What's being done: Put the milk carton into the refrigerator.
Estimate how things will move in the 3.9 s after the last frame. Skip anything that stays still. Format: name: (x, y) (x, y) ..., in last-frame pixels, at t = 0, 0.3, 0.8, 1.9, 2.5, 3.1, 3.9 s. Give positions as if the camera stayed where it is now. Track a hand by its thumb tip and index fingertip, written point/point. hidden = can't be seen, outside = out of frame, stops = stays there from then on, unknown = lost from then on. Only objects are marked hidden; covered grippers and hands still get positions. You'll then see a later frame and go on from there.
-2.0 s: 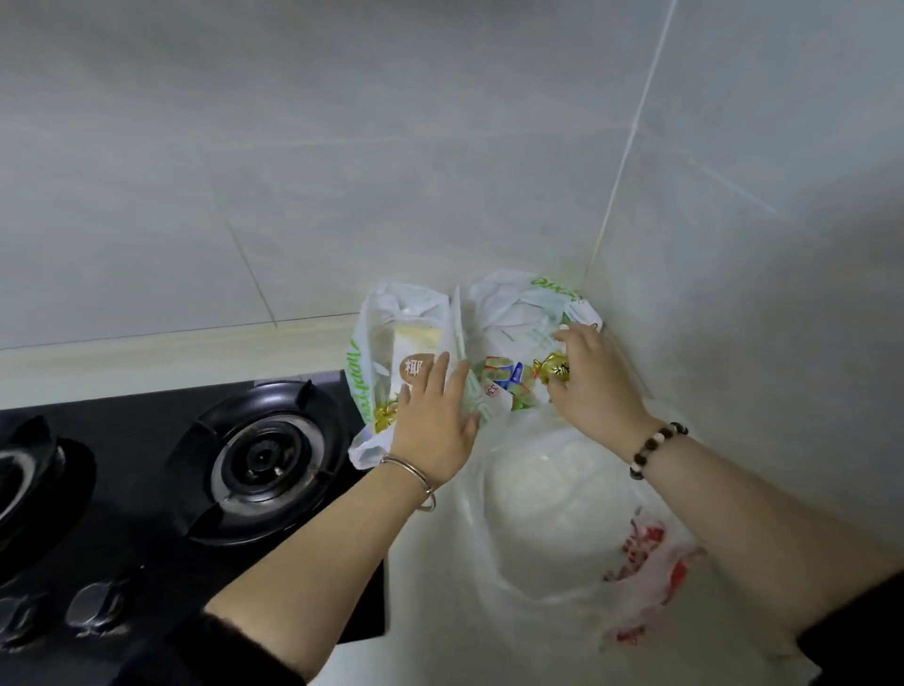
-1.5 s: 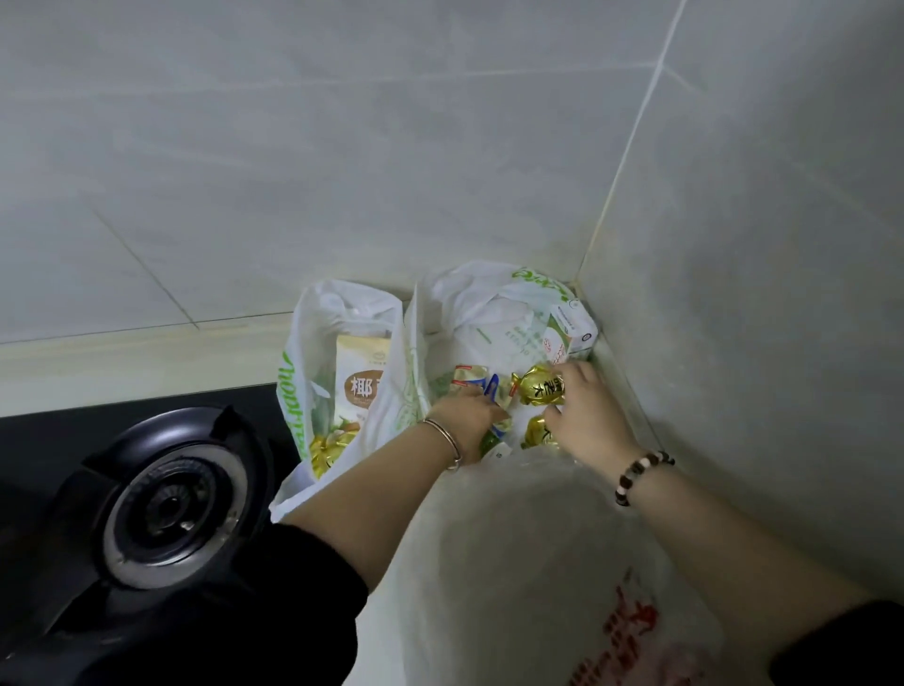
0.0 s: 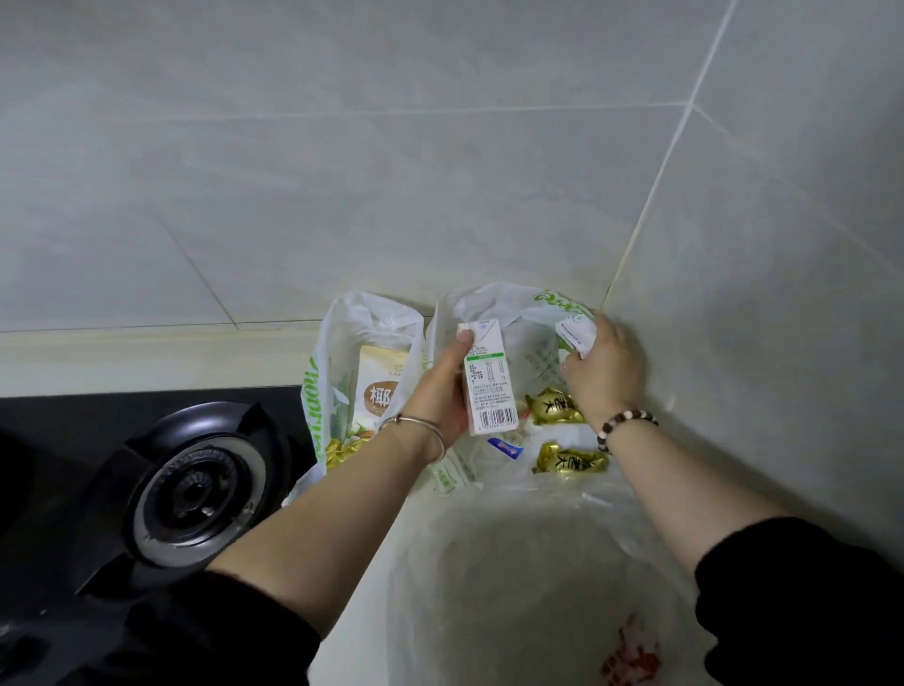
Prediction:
white and green milk carton: (489, 376) (408, 385) outside hidden hidden hidden hidden
white and green milk carton: (575, 341) (493, 324) outside hidden hidden hidden hidden
left hand: (473, 333)/(498, 350) (359, 332)/(423, 343) outside unknown
right hand: (574, 353)/(593, 319) (495, 326)/(526, 271) outside unknown

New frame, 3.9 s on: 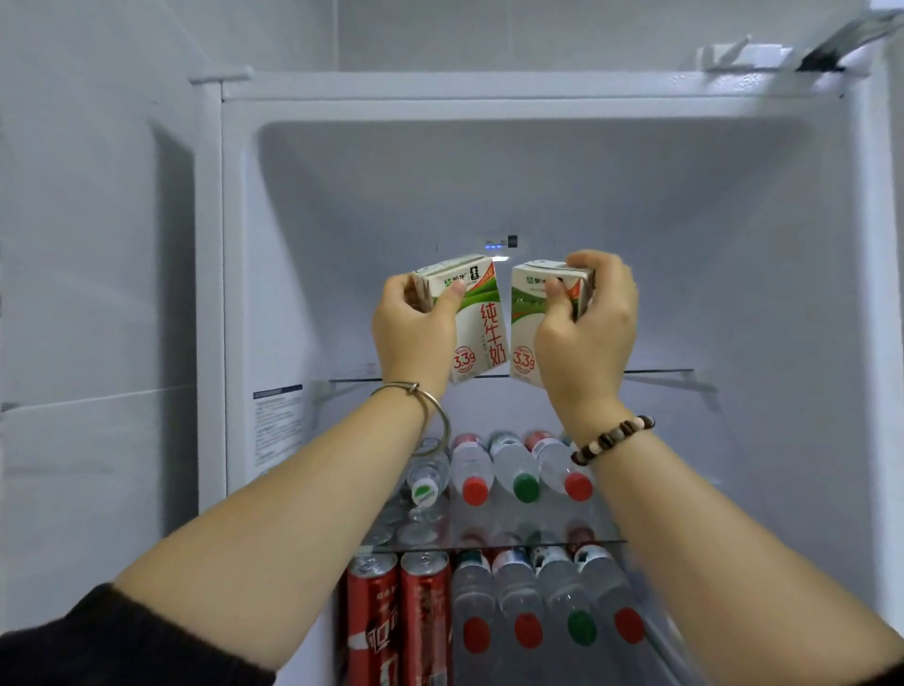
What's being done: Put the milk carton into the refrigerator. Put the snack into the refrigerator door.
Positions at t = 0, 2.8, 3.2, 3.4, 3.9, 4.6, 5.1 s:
white and green milk carton: (468, 317) (411, 335) (416, 343) (416, 343) (416, 343) (416, 343) hidden
white and green milk carton: (544, 320) (449, 339) (450, 336) (450, 336) (450, 336) (450, 336) hidden
left hand: (454, 273)/(434, 279) (410, 330)/(405, 338) (416, 331)/(412, 336) (446, 335)/(431, 335) (528, 407)/(520, 332) unknown
right hand: (557, 283)/(561, 264) (454, 346)/(461, 354) (475, 331)/(485, 334) (485, 331)/(502, 335) (597, 388)/(621, 343) unknown

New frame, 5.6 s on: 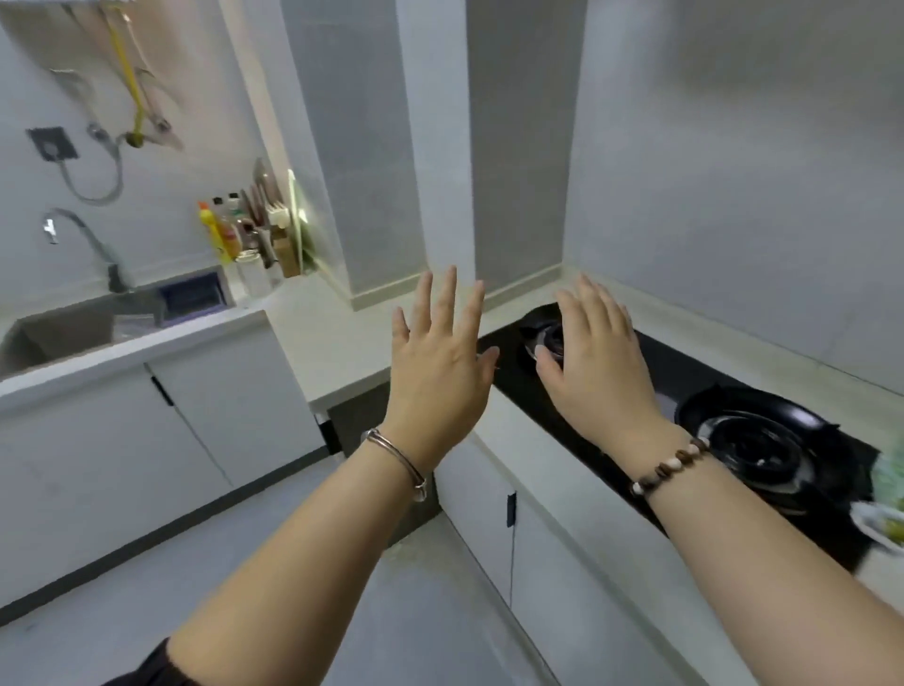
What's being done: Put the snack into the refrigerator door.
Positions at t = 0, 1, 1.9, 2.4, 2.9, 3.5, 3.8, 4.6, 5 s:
gold foil snack pack: hidden hidden outside outside outside outside outside (841, 404) (479, 454)
gold foil snack pack: hidden outside outside outside outside outside outside outside (558, 432)
left hand: (494, 342)/(476, 276) outside outside outside outside outside outside (861, 416)/(835, 395) (499, 472)/(477, 449)
right hand: (540, 344)/(560, 289) outside outside outside outside outside outside outside (551, 455)/(558, 409)

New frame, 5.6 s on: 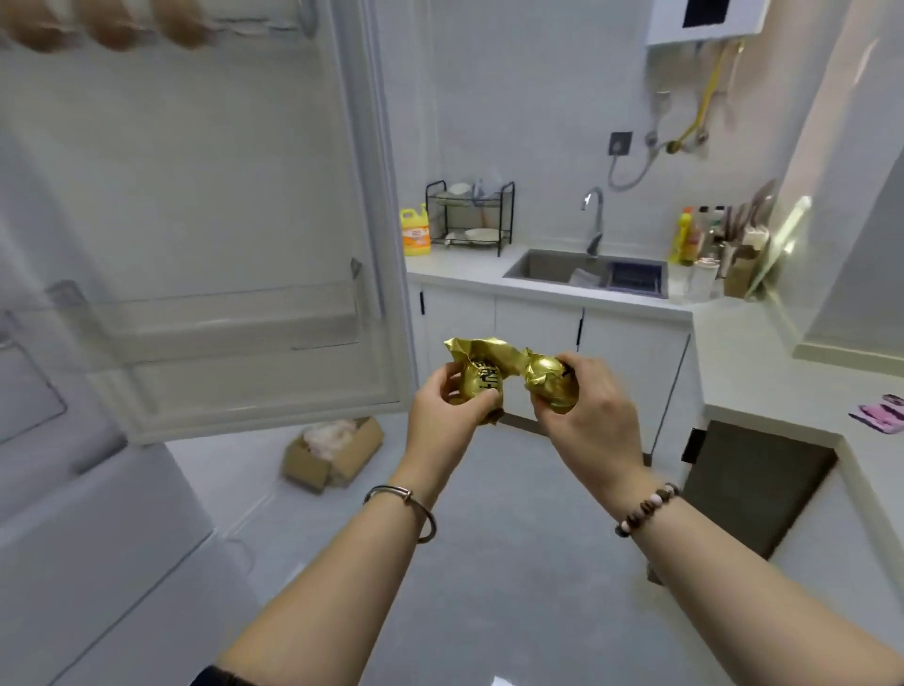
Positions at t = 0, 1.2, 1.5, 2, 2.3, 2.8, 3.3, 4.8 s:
gold foil snack pack: (480, 371) (101, 266) (104, 305) (110, 318) (101, 320) (87, 325) (86, 335) (86, 335)
gold foil snack pack: (551, 379) (196, 264) (204, 303) (197, 325) (185, 325) (176, 324) stops
left hand: (498, 390)/(480, 363) (146, 290)/(142, 280) (141, 321)/(135, 322) (155, 316)/(147, 302) (149, 319)/(156, 305) (136, 301)/(126, 302) (141, 247)/(158, 231) unknown
right hand: (532, 395)/(553, 365) (185, 269)/(204, 253) (184, 309)/(215, 298) (172, 325)/(211, 316) (177, 325)/(192, 315) (167, 323)/(181, 311) (183, 259)/(194, 248) unknown

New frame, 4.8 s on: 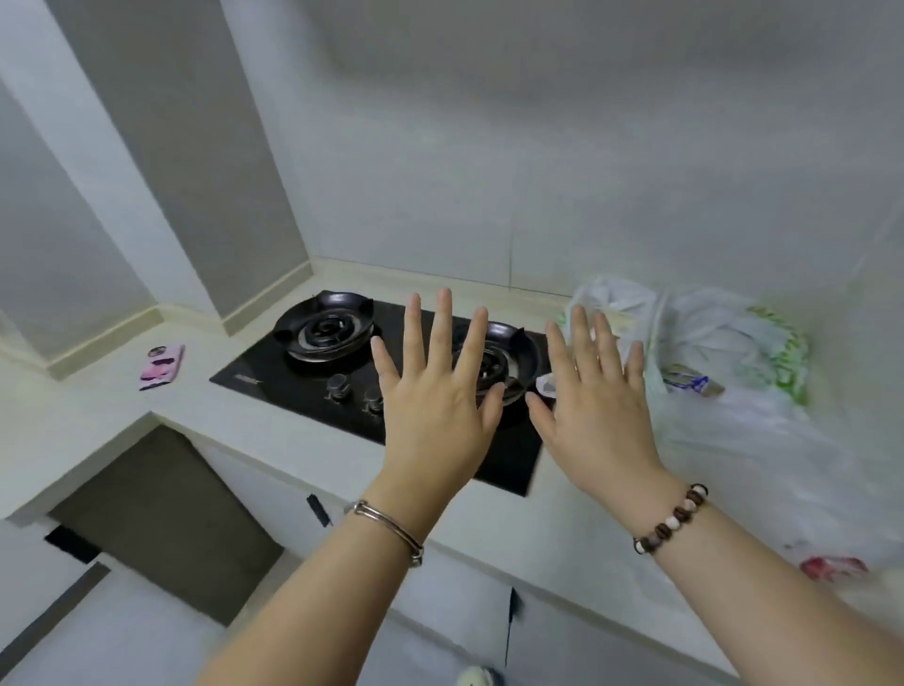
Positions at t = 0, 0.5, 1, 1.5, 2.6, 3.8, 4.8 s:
small blue and gold butter pack: hidden hidden hidden (672, 378) (555, 303) hidden hidden
small blue and gold butter pack: hidden hidden (697, 376) (690, 392) (582, 304) hidden hidden
left hand: (498, 381)/(475, 311) (581, 330)/(573, 289) (665, 380)/(676, 355) (669, 377)/(671, 374) (556, 305)/(550, 327) unknown
right hand: (530, 388)/(556, 330) (618, 354)/(642, 312) (715, 385)/(733, 367) (690, 397)/(699, 392) (580, 309)/(583, 296) unknown

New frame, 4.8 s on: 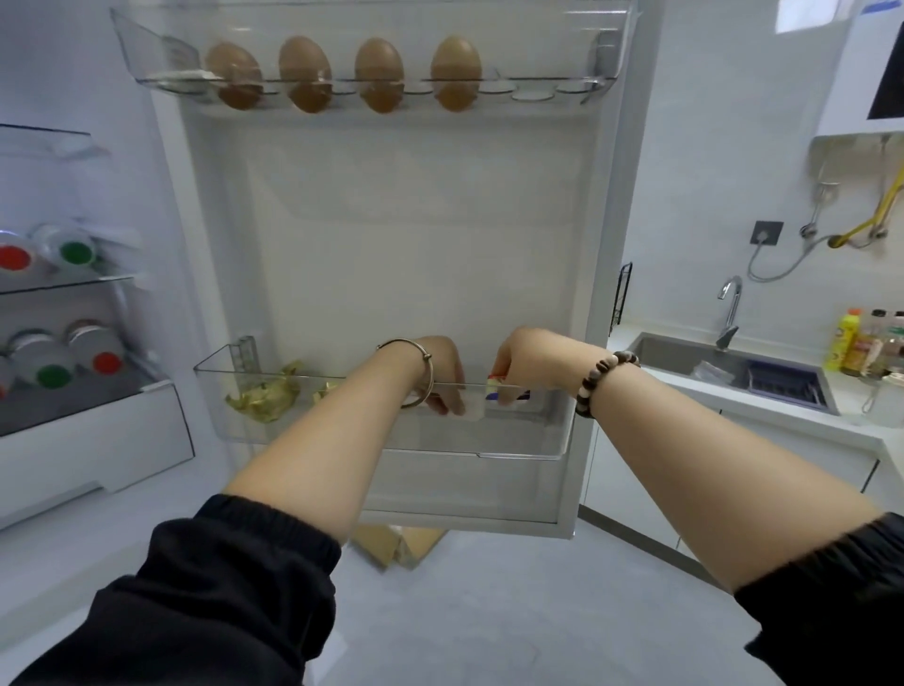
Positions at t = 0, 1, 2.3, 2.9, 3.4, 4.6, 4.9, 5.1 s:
small blue and gold butter pack: (468, 400) (462, 436) hidden hidden hidden hidden hidden hidden
small blue and gold butter pack: (507, 392) (517, 428) hidden hidden hidden hidden hidden hidden
left hand: (458, 413)/(455, 403) (485, 346)/(474, 346) unknown
right hand: (497, 399)/(505, 386) (510, 353)/(499, 346) unknown

